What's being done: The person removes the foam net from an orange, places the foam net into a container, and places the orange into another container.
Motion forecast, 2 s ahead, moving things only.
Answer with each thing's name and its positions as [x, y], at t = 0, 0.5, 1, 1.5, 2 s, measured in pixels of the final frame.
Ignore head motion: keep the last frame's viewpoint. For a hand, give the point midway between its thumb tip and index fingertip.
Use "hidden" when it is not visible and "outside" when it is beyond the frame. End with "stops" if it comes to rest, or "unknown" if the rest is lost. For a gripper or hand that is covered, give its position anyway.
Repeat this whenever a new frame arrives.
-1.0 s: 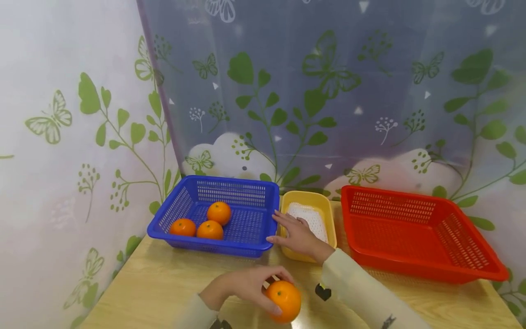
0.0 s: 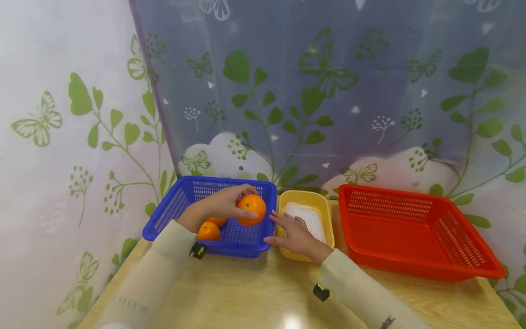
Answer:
orange: [251, 209] [245, 206] [240, 215] [239, 220] [239, 220]
left hand: [258, 204] [253, 201] [249, 210] [247, 214] [247, 214]

